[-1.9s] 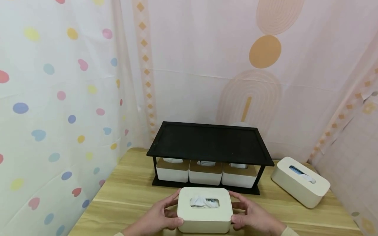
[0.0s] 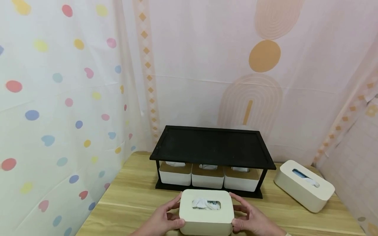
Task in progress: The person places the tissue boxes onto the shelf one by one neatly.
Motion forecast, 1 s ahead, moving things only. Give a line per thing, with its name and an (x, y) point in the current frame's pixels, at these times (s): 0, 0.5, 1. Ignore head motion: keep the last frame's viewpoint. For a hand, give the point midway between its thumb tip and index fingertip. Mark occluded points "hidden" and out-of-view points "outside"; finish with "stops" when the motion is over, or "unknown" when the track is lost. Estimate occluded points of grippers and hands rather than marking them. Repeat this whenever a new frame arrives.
cream tissue box: (206, 211) (204, 205) (201, 197)
left hand: (175, 205) (173, 200) (169, 192)
right hand: (222, 200) (221, 195) (219, 187)

